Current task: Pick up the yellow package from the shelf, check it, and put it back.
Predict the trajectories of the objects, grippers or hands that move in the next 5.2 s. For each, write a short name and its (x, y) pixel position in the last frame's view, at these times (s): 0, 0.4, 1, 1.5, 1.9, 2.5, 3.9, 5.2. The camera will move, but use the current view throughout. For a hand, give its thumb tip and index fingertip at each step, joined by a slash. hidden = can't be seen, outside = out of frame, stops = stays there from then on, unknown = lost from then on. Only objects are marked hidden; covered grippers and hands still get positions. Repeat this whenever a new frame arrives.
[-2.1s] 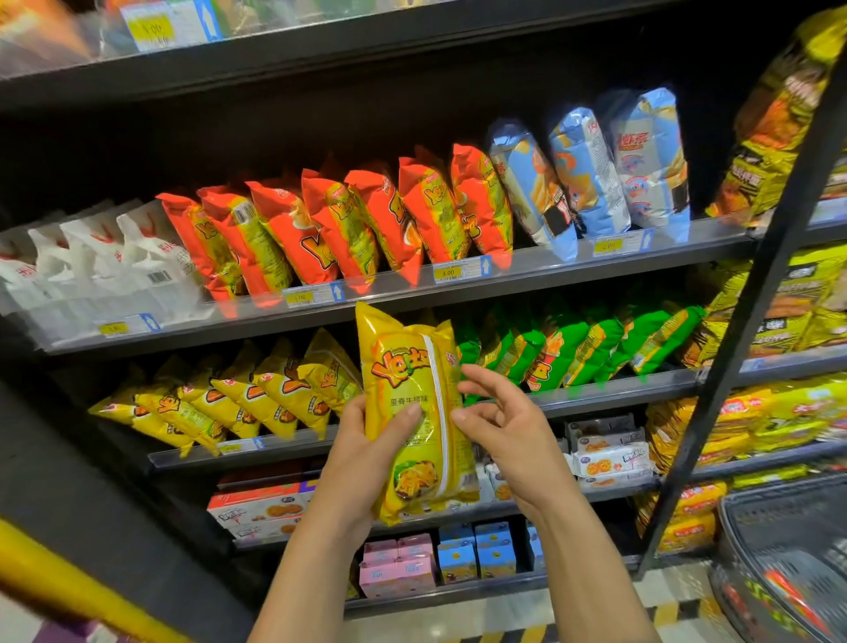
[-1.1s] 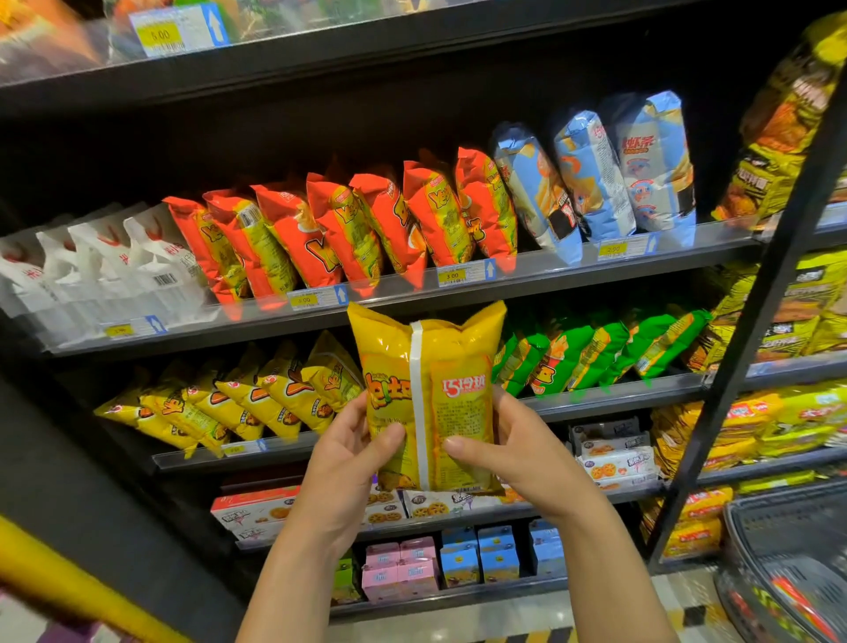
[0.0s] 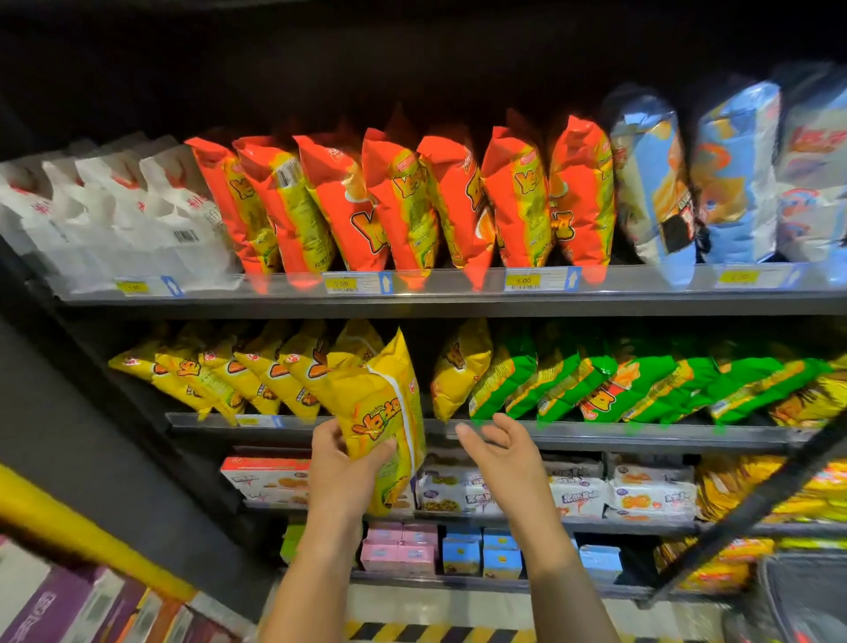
yellow potato snack bag: (376, 422) (403, 372) (404, 368) (399, 372) (400, 362) (418, 376) stops
yellow potato snack bag: (461, 367) (461, 367) (454, 368) (462, 365) (497, 370) (591, 463) (596, 500) (700, 520)
left hand: (396, 439)/(358, 417) (417, 383)/(378, 374) (423, 368)/(381, 367) (419, 379)/(378, 381) (423, 370)/(385, 373) (580, 427)/(563, 426) (564, 442)/(592, 460) (696, 533)/(656, 460)
right hand: (462, 421)/(495, 401) (458, 351)/(509, 352) (462, 356)/(475, 365) (475, 347)/(491, 356) (529, 347)/(528, 362) (656, 402)/(613, 400) (762, 450)/(644, 450) (777, 554)/(697, 484)

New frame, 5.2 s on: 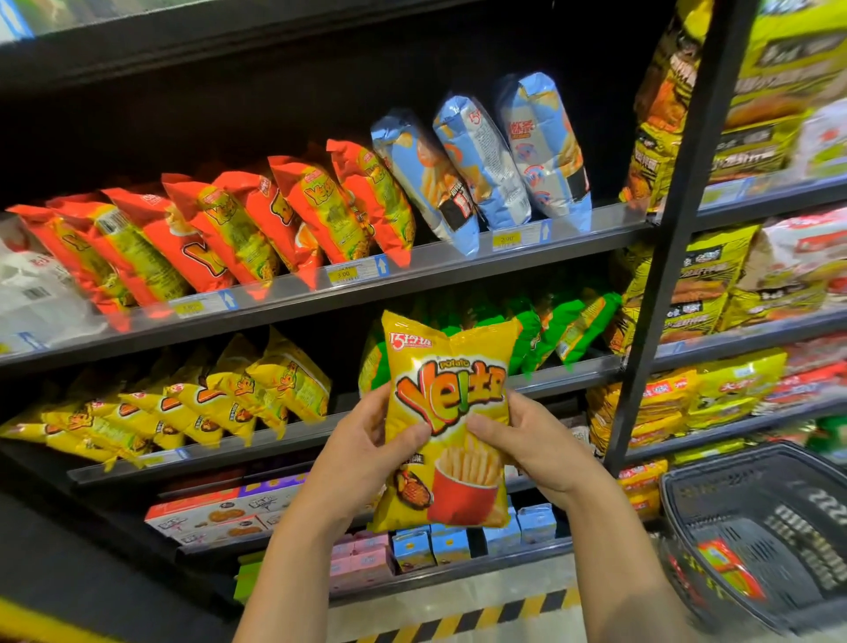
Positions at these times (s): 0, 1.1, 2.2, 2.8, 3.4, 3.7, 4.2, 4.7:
yellow potato snack bag: (446, 422) (447, 411) (410, 402) (416, 392) (443, 418) (438, 411) (385, 411) (305, 386)
left hand: (428, 428)/(419, 387) (418, 398)/(401, 365) (383, 404)/(396, 388) (398, 427)/(378, 379) (415, 394)/(407, 395) (412, 400)/(407, 391) (375, 426)/(368, 411) (316, 394)/(286, 393)
right hand: (458, 423)/(458, 399) (446, 384)/(452, 376) (417, 394)/(429, 380) (436, 423)/(449, 369) (458, 383)/(450, 398) (449, 382)/(446, 387) (418, 399)/(423, 389) (370, 371)/(406, 357)

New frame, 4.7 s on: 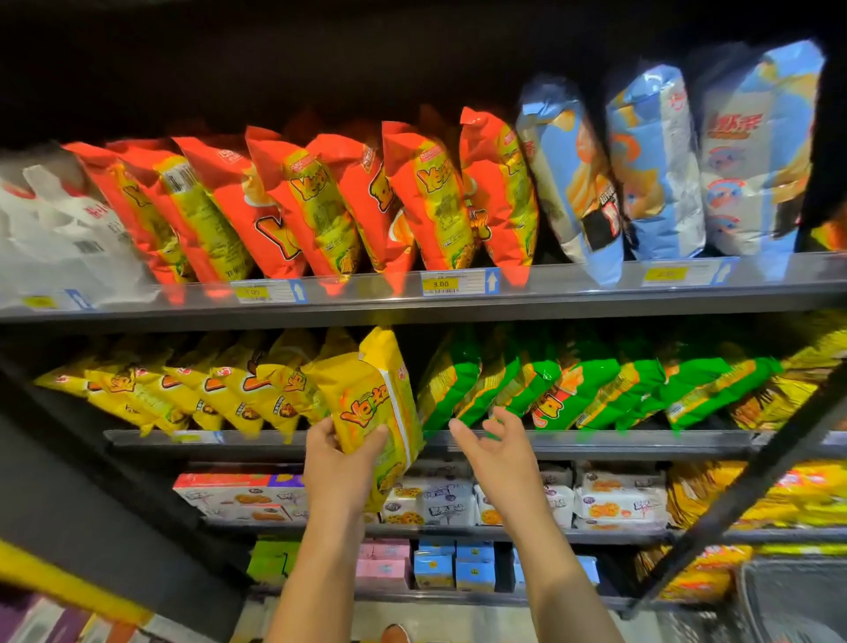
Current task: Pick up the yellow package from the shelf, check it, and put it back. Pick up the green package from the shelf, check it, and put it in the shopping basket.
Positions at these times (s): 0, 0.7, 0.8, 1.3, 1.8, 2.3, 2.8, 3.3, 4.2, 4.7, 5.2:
yellow potato snack bag: (373, 414) (384, 366) (384, 370) (385, 376) (391, 379) (403, 389) stops
green potato snack bag: (447, 382) (447, 382) (447, 382) (456, 377) (488, 388) (534, 504) (531, 524) (552, 527) (542, 511) (565, 493) (571, 534)
left hand: (384, 426)/(347, 413) (406, 376)/(374, 367) (406, 376)/(373, 371) (404, 377)/(369, 387) (404, 394)/(370, 400) (530, 484)/(514, 457) (513, 479)/(512, 470) (497, 455)/(526, 461) (547, 475)/(521, 454) (572, 554)/(503, 443) (551, 474)/(549, 492)
right hand: (456, 413)/(495, 394) (446, 364)/(470, 376) (453, 366)/(474, 379) (465, 354)/(498, 358) (519, 360)/(538, 351) (582, 438)/(570, 445) (556, 485)/(542, 476) (592, 499)/(553, 474) (553, 516)/(556, 477) (595, 559)/(603, 477) (608, 484)/(571, 501)

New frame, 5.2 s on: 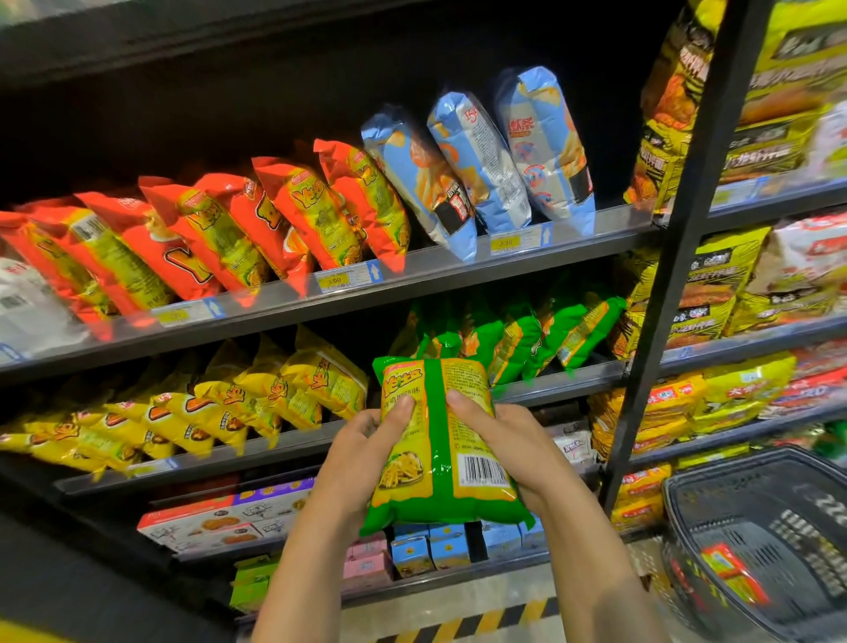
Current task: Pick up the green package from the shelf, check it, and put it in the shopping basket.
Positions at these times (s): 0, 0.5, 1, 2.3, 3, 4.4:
green potato snack bag: (441, 444) (434, 439) (397, 426) (407, 411) (411, 430) (432, 418)
left hand: (410, 398)/(413, 412) (408, 408)/(390, 386) (429, 407)/(409, 388) (393, 432)/(374, 397) (378, 417)/(392, 419) (412, 415)/(387, 387)
right hand: (448, 395)/(437, 419) (442, 404)/(425, 405) (425, 396)/(417, 373) (436, 429)/(431, 393) (424, 400)/(422, 397) (450, 391)/(437, 388)

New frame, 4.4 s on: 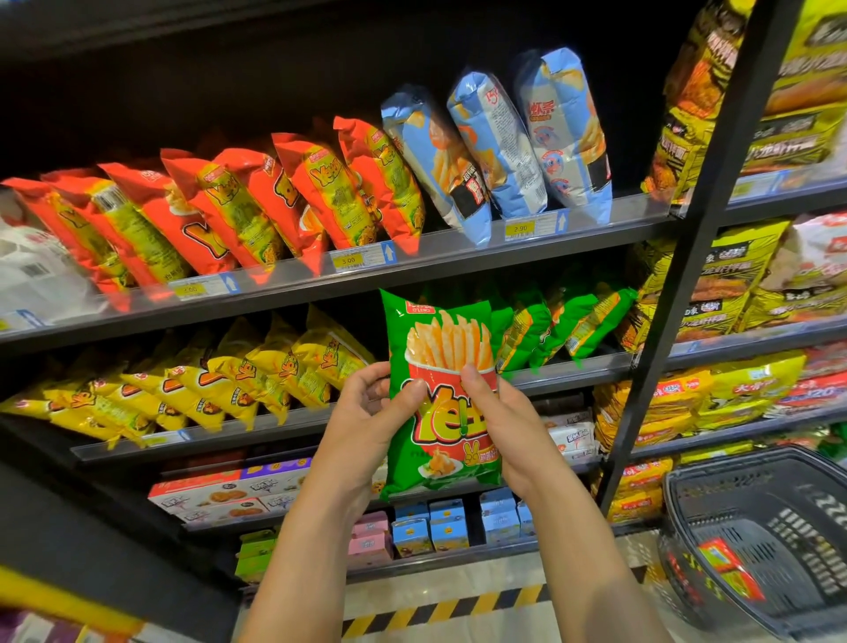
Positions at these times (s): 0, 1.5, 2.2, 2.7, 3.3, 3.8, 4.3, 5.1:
green potato snack bag: (443, 395) (359, 334) (365, 338) (368, 344) stops
green potato snack bag: (413, 316) (413, 316) (411, 323) (418, 319) (446, 348) (461, 421) (425, 404) (436, 399)
left hand: (425, 390)/(400, 365) (377, 330)/(350, 331) (383, 334)/(356, 341) (386, 346)/(358, 357) (407, 345)/(381, 340) (421, 413)/(417, 392) (412, 397)/(406, 393) (398, 363)/(416, 362)
right hand: (462, 369)/(448, 368) (426, 329)/(429, 346) (440, 320)/(444, 346) (448, 314)/(452, 336) (467, 328)/(487, 358) (503, 362)/(476, 362) (447, 379)/(463, 366) (461, 367)/(469, 366)

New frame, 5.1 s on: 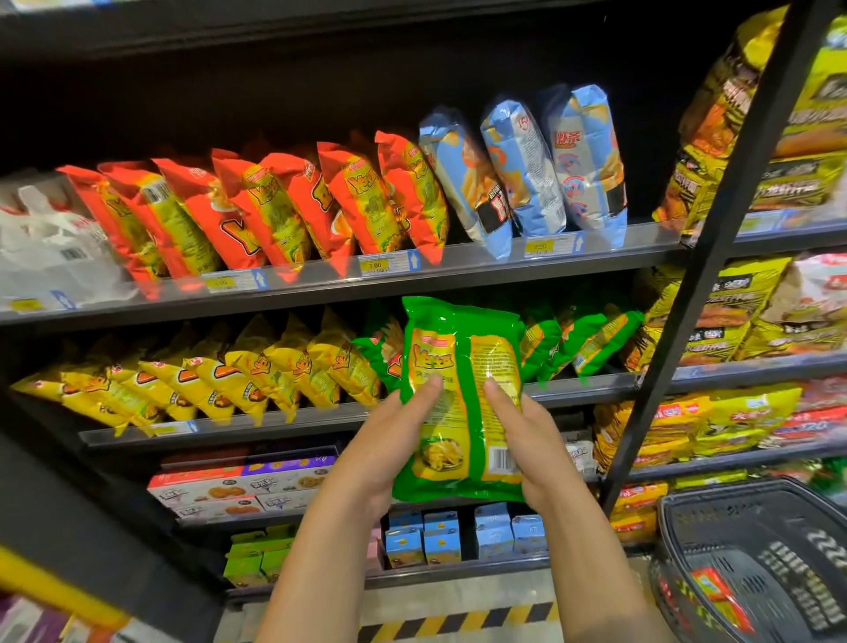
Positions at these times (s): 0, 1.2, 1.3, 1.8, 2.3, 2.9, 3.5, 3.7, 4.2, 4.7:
green potato snack bag: (462, 398) (554, 431) (560, 429) (625, 406) (775, 401) outside (838, 505) (814, 532) (742, 577) (713, 607)
left hand: (431, 361)/(440, 364) (512, 360)/(526, 353) (520, 357)/(532, 350) (605, 371)/(605, 367) (755, 389)/(746, 388) outside/(809, 414) (844, 482)/(796, 485) (802, 516)/(788, 515) (729, 562)/(721, 555) (701, 588)/(694, 584)
right hand: (487, 370)/(487, 372) (598, 332)/(575, 376) (607, 334)/(583, 378) (683, 358)/(658, 376) (817, 399)/(801, 404) outside outside (840, 538)/(836, 551) (763, 580)/(754, 593) (731, 612)/(724, 631)

